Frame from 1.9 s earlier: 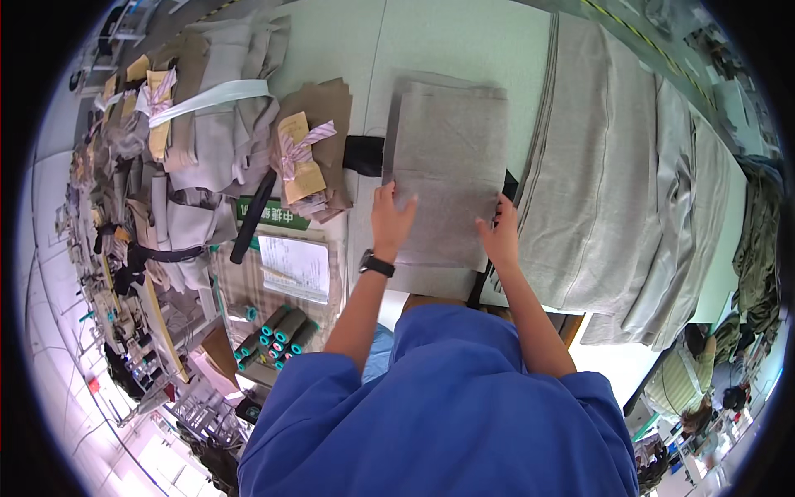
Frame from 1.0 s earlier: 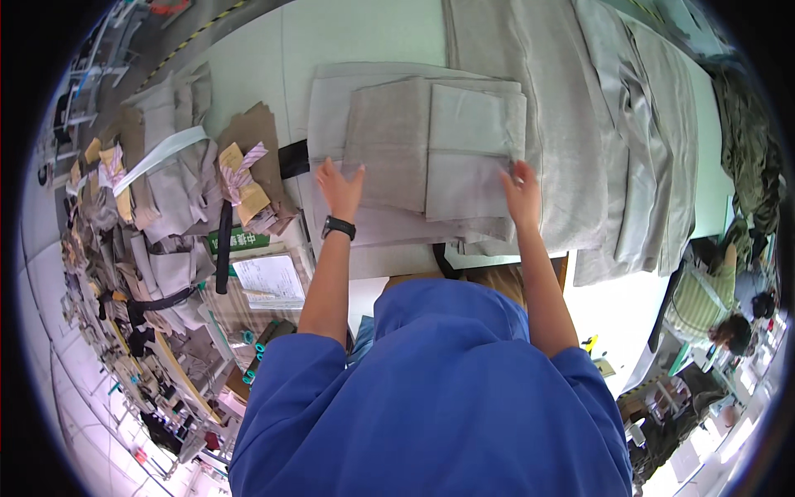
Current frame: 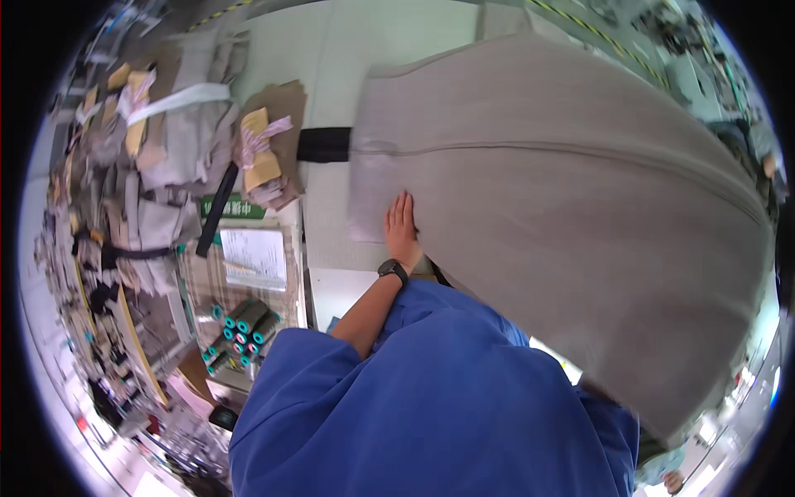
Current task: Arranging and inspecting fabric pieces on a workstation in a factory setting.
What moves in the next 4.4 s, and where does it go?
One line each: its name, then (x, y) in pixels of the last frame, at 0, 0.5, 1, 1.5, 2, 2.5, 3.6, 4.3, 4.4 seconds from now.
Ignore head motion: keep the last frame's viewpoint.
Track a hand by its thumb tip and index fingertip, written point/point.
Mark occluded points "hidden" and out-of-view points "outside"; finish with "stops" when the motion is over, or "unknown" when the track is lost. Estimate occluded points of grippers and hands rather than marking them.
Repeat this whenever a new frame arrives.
stack of long grey fabric panels: (547, 205) (483, 130) (398, 145) (381, 139) (384, 119) (356, 141) (359, 190) (354, 197) (354, 199)
left hand: (421, 227)/(409, 196) (352, 252)/(346, 248) (328, 248)/(325, 246) (323, 227)/(301, 208) (409, 153)/(396, 128) (383, 135)/(378, 121) (337, 180)/(344, 169) (308, 186)/(316, 167) (315, 187)/(322, 169)

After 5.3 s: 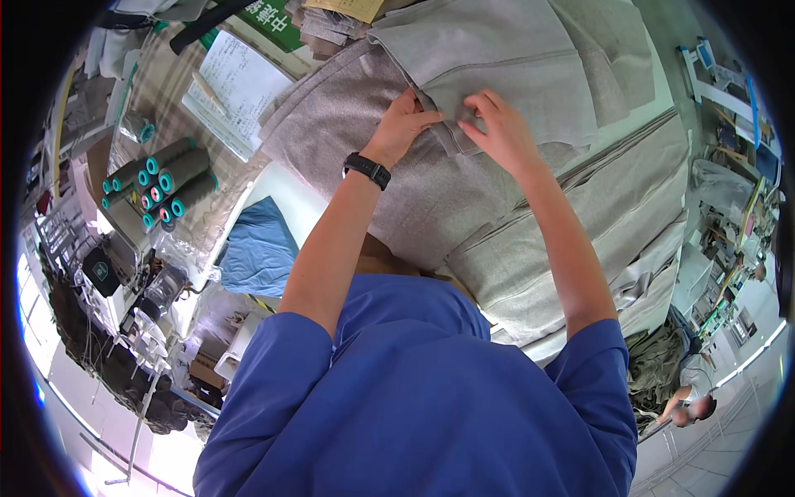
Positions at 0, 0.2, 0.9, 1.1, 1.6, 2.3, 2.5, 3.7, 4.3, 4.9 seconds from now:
stack of long grey fabric panels: (441, 124) (442, 126) (448, 125) (448, 126) (443, 124) (447, 119) (444, 119) (450, 119) (464, 121) (452, 117)
right hand: (472, 116)/(477, 113) (474, 114)/(478, 112) (471, 120)/(475, 113) (509, 103)/(513, 101) (471, 124)/(476, 118) (547, 106)/(548, 100) (618, 102)/(623, 99) (562, 106)/(565, 101) (473, 116)/(479, 112) (626, 104)/(628, 105)

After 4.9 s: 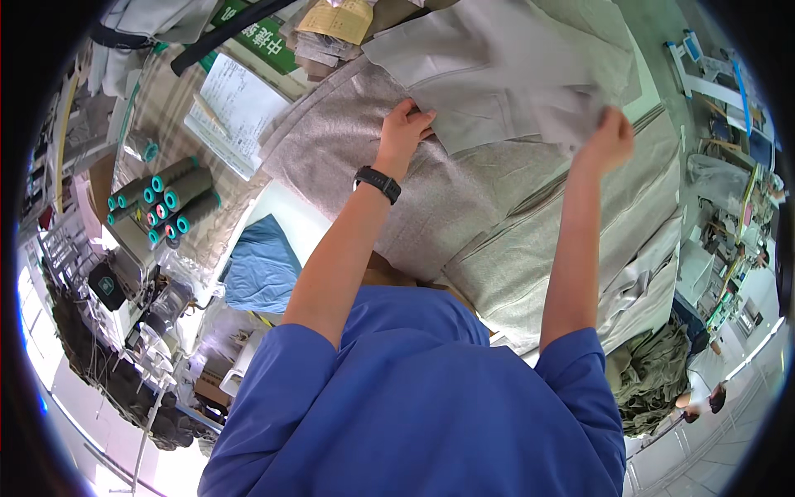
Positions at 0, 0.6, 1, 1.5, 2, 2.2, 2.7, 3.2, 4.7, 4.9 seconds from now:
stack of long grey fabric panels: (441, 130) (437, 136) (440, 131) (470, 108) (435, 130) (429, 118) (406, 136) (428, 127) (440, 133) (432, 132)
left hand: (434, 112)/(432, 103) (429, 110)/(427, 99) (429, 113)/(426, 101) (411, 84)/(439, 90) (392, 102)/(418, 104) (386, 110)/(414, 109) (399, 105)/(427, 101) (401, 106)/(429, 101) (405, 116)/(428, 113) (398, 118)/(421, 113)
right hand: (609, 105)/(611, 106) (553, 94)/(546, 89) (565, 112)/(560, 106) (611, 116)/(593, 114) (487, 194)/(473, 177) (465, 175)/(465, 159) (486, 101)/(478, 97) (403, 141)/(410, 119) (409, 145)/(421, 139) (434, 135)/(442, 135)

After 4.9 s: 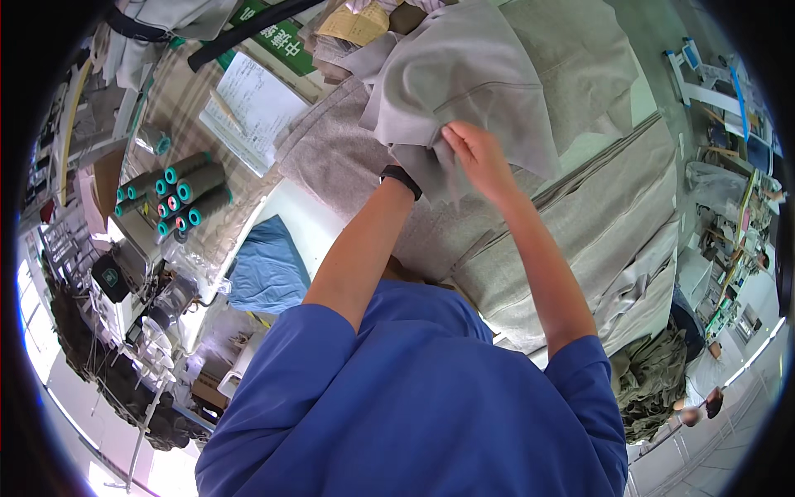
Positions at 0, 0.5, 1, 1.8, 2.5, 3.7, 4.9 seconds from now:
stack of long grey fabric panels: (441, 137) (446, 139) (446, 140) (445, 145) (445, 142) (436, 142) (457, 130)
right hand: (444, 138)/(451, 139) (527, 93)/(538, 87) (548, 90)/(533, 88) (587, 99)/(572, 91) (491, 119)/(499, 128) (459, 143)/(471, 133) (616, 86)/(625, 67)

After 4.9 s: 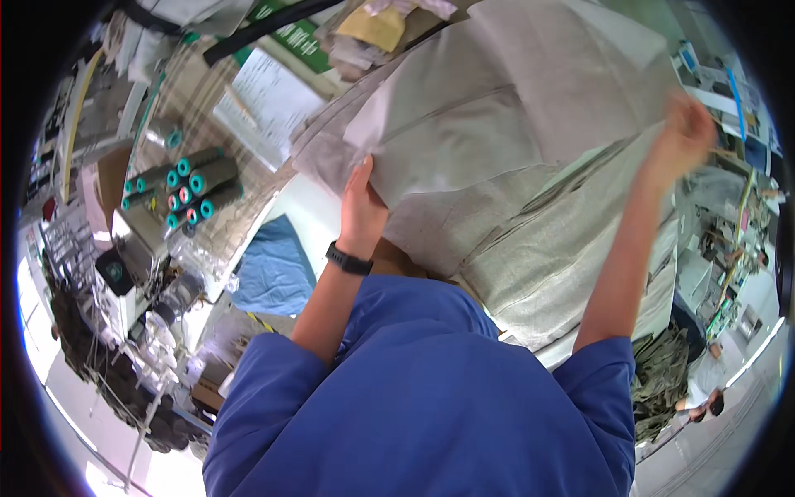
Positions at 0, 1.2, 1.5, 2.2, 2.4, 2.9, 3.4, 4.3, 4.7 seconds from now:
stack of long grey fabric panels: (466, 130) (470, 70) stops
stack of seamed grey fabric panels: (559, 242) (580, 259) (596, 271) (593, 246) (624, 245) (629, 217) (627, 215) stops
left hand: (368, 159)/(383, 150) (488, 288)/(517, 278) (506, 268)/(527, 264) (580, 248)/(593, 223) (585, 217)/(600, 193) unknown
right hand: (616, 85)/(623, 68) (496, 313)/(494, 314) (514, 315)/(506, 307) (564, 323)/(564, 323) (643, 232)/(644, 230) (658, 197)/(660, 198) (651, 198)/(652, 195) (659, 188)/(661, 187) (663, 190)/(664, 191)

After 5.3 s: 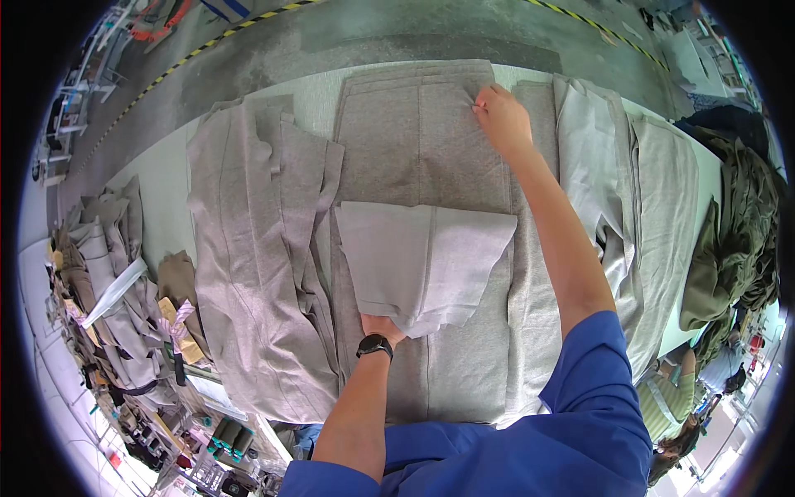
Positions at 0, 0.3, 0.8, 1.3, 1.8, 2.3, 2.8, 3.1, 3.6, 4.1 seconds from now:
stack of seamed grey fabric panels: (425, 246) (425, 246) (424, 244) (425, 243) (425, 243) (423, 243) (416, 273) (431, 286) stops
right hand: (478, 98)/(482, 98) (465, 180)/(460, 179) (464, 178)/(463, 178) (465, 125)/(465, 120) (473, 94)/(477, 92) (475, 97)/(479, 91) (484, 347)/(484, 346) (462, 412)/(475, 396) (422, 374)/(447, 343) (398, 419)/(402, 396)

